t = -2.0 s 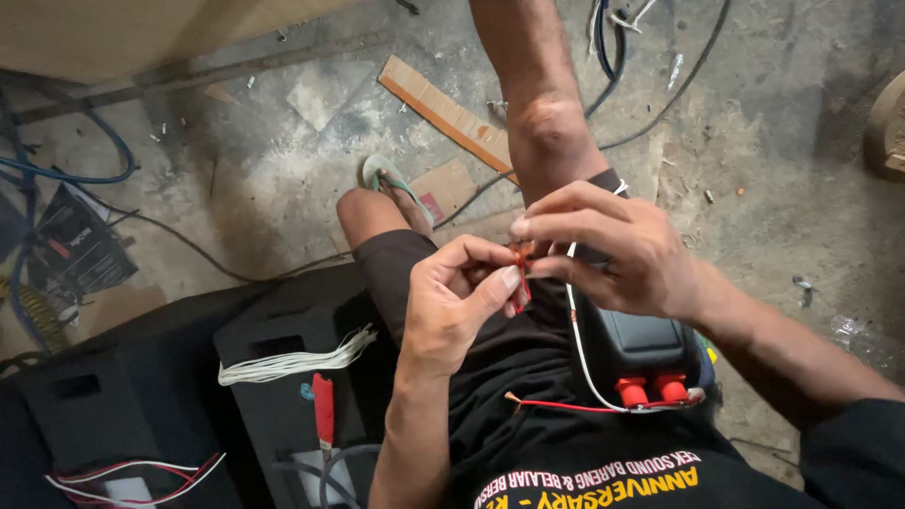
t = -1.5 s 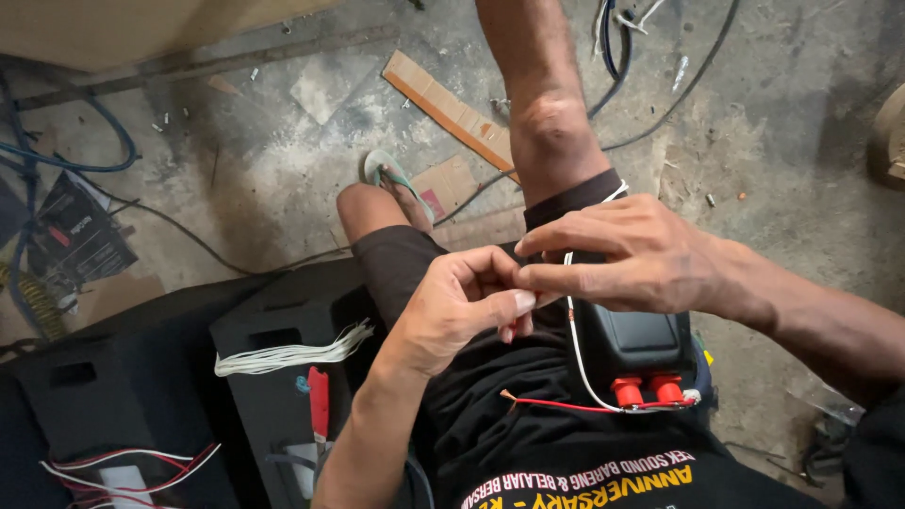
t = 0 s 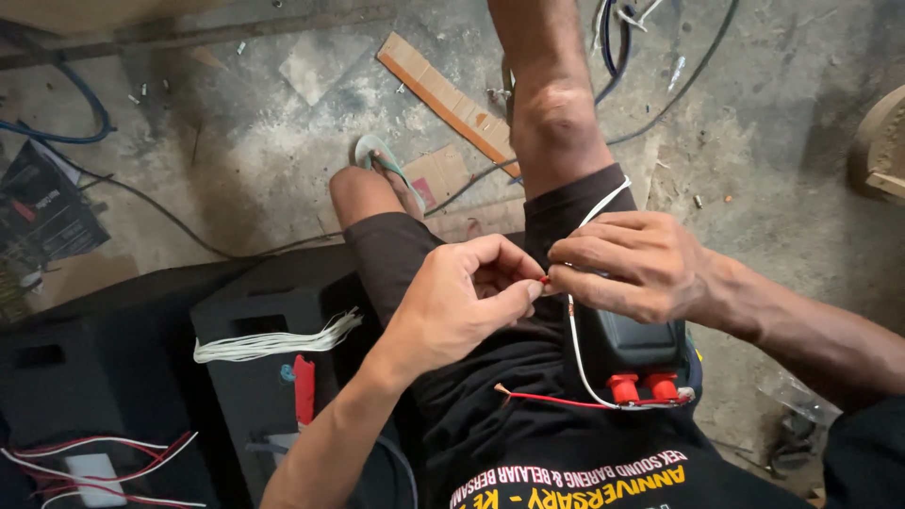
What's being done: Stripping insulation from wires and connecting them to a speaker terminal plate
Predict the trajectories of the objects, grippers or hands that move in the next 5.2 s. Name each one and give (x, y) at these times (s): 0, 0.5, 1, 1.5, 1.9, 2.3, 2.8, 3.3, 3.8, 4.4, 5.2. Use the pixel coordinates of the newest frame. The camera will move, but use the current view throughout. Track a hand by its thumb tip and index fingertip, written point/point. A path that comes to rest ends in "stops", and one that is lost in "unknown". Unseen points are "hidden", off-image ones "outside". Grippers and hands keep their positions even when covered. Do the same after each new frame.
pair of red wires: (540, 281) (500, 234) (499, 244) (545, 284) (556, 299) (559, 304) (523, 260) (521, 281) (522, 262) (522, 263) (527, 308)
left hand: (530, 293)/(534, 283) (534, 274)/(542, 267) (555, 253)/(560, 247) (546, 289)/(530, 266) (544, 309)/(537, 274) (556, 313)/(552, 310) (517, 297)/(526, 293) (514, 291)/(523, 288) (533, 299)/(541, 295) (533, 298)/(537, 290) (527, 273)/(535, 267)
right hand: (557, 278)/(560, 277) (553, 261)/(553, 264) (554, 239)/(564, 263) (612, 277)/(571, 271) (590, 286)/(571, 297) (592, 290)/(569, 293) (593, 298)/(578, 238) (589, 300)/(586, 269) (560, 293)/(559, 277) (551, 282)/(556, 282) (543, 262)/(547, 253)

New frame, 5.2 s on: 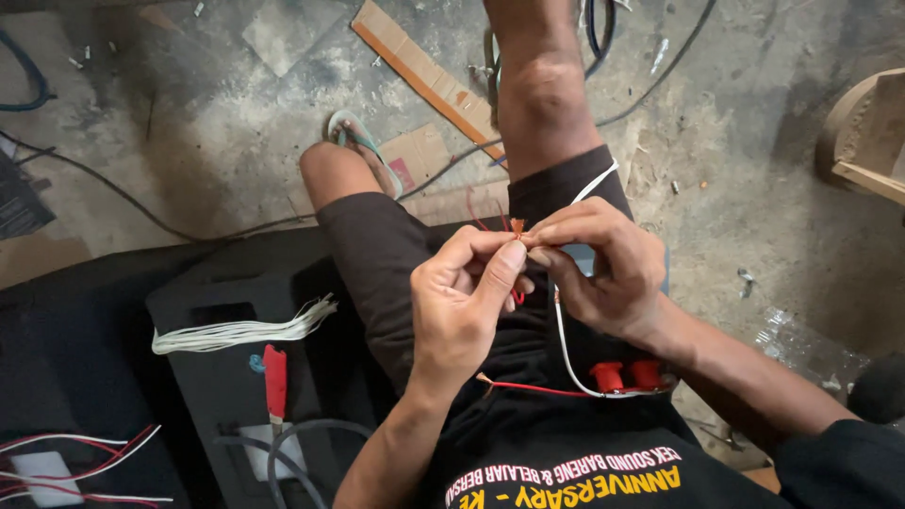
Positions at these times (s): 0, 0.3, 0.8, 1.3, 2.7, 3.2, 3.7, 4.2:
pair of red wires: (518, 290) (512, 292) (486, 234) (471, 290) (474, 287) (476, 289) (483, 286) (489, 285)
red lead wire of the terminal plate: (543, 390) (543, 390) (543, 390) (519, 384) (542, 341) (540, 345) (540, 361) (539, 363)
left hand: (519, 253)/(527, 247) (517, 254)/(523, 251) (504, 251)/(514, 246) (439, 277)/(446, 258) (503, 341)/(506, 338) (504, 353)/(521, 335) (503, 366)/(525, 341) (501, 361)/(504, 351)
right hand: (537, 241)/(542, 231) (530, 240)/(533, 227) (519, 253)/(518, 254) (555, 411)/(535, 381) (555, 355)/(553, 343) (557, 362)/(547, 344) (544, 374)/(542, 338) (543, 382)/(535, 350)

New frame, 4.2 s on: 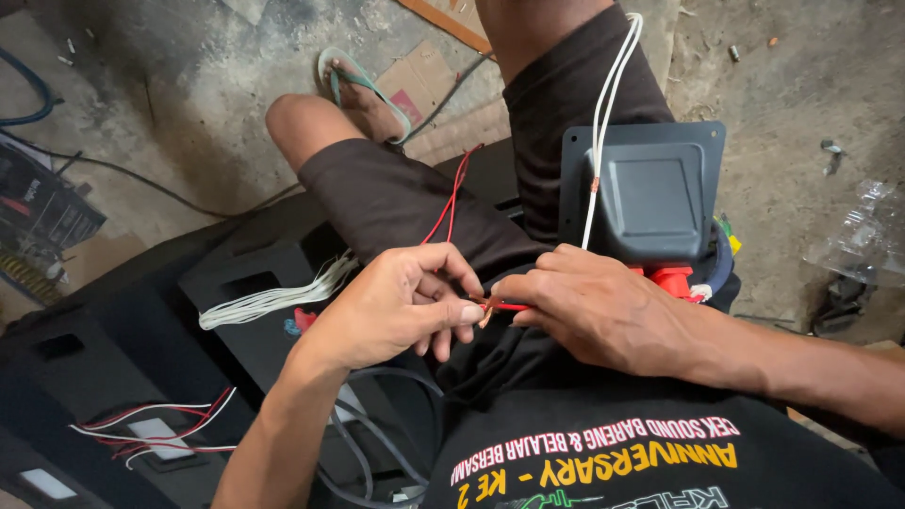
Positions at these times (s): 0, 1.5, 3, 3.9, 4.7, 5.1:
pair of red wires: (441, 235) (429, 246) stops
red lead wire of the terminal plate: (515, 307) (491, 309) (489, 313) (488, 313) (495, 310) (499, 307)
left hand: (468, 312)/(471, 301) (476, 304)/(474, 308) (481, 311)/(482, 317) (486, 313)/(484, 310) stops
right hand: (522, 325)/(503, 294) (508, 314)/(492, 296) (522, 320)/(498, 303) (509, 289)/(501, 307) (516, 295)/(502, 310) (514, 295)/(515, 307)

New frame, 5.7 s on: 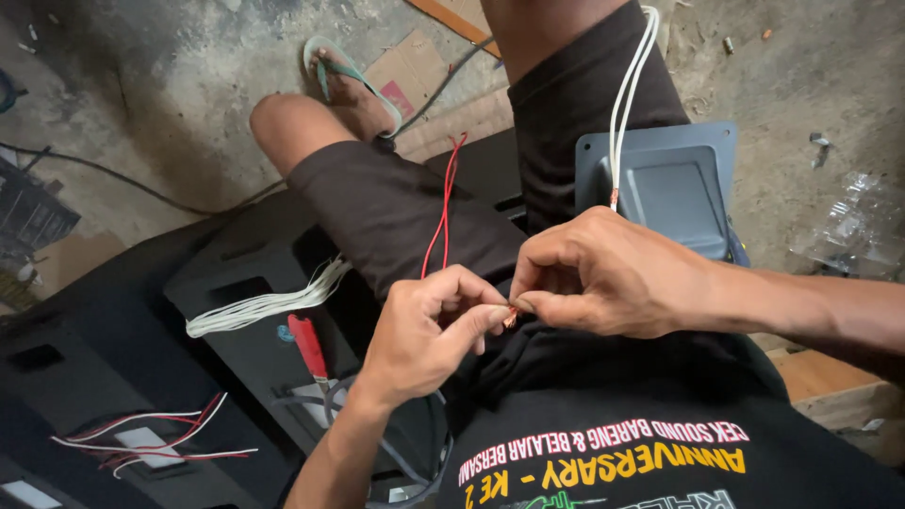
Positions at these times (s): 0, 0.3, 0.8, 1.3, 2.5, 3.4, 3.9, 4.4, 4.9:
red lead wire of the terminal plate: (515, 312) (525, 320) (530, 310) (520, 308) (522, 298) hidden hidden (530, 297) hidden
left hand: (503, 313)/(502, 312) (508, 320)/(510, 316) (497, 318)/(499, 320) (498, 315)/(499, 316) (502, 295)/(502, 301) (514, 291)/(510, 292) (512, 286)/(510, 298) (512, 297)/(507, 306) (509, 290)/(512, 300)
right hand: (535, 304)/(545, 315) (538, 312)/(547, 315) (546, 325)/(526, 306) (537, 321)/(529, 307) (540, 311)/(538, 294) (536, 293)/(554, 294) (537, 312)/(526, 287) (550, 315)/(528, 295) (539, 321)/(520, 292)

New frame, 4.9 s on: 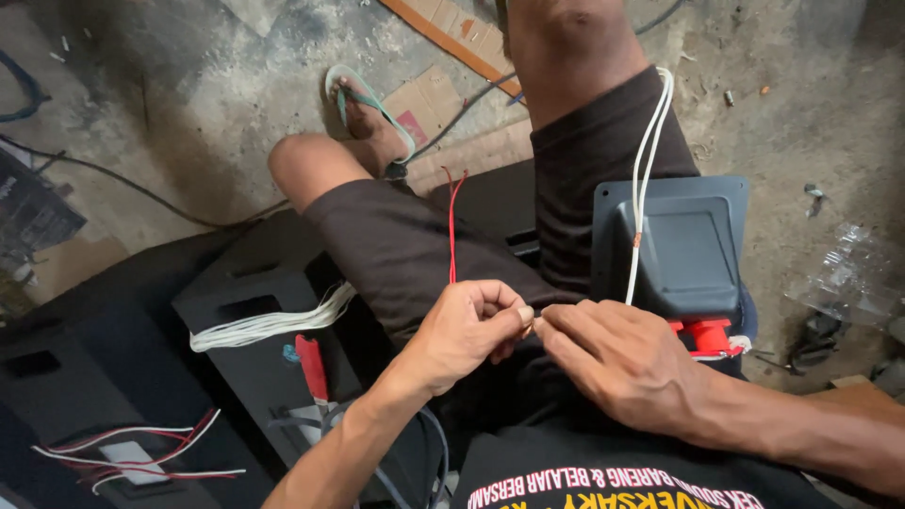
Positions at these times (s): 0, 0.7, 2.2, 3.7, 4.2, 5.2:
pair of red wires: (454, 271) (451, 272) (430, 273) (427, 281) (435, 271) (431, 282)
red lead wire of the terminal plate: hidden hidden hidden (488, 341) (500, 334) (552, 348)
left hand: (524, 319)/(525, 329) (521, 324)/(522, 333) (510, 314)/(494, 335) (505, 328)/(491, 335) (509, 315)/(503, 325) (522, 329)/(516, 313)
right hand: (556, 353)/(540, 323) (555, 341)/(541, 329) (532, 367)/(504, 349) (503, 343)/(514, 335) (509, 322)/(529, 337) (537, 328)/(545, 333)

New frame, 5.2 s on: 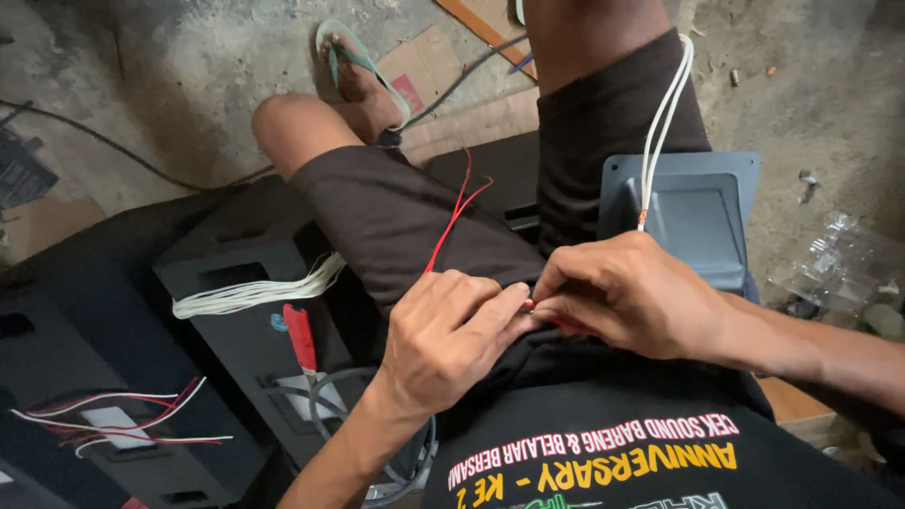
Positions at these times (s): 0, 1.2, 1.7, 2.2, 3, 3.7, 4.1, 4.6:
pair of red wires: (434, 257) (446, 264) (448, 262) (452, 259) stops
red lead wire of the terminal plate: (563, 327) (577, 323) (571, 327) (567, 322) (554, 304) (559, 313) stops
left hand: (533, 307)/(526, 290) (529, 292)/(530, 288) (536, 299)/(537, 298) (539, 301)/(537, 306) (542, 298)/(538, 298) (534, 303)/(553, 312) (517, 326)/(502, 286) (548, 329)/(534, 320)
right hand: (547, 306)/(556, 312) (563, 304)/(564, 302) (563, 309)/(562, 303) (560, 305)/(560, 314) (572, 323)/(562, 294) (570, 323)/(552, 321) stops

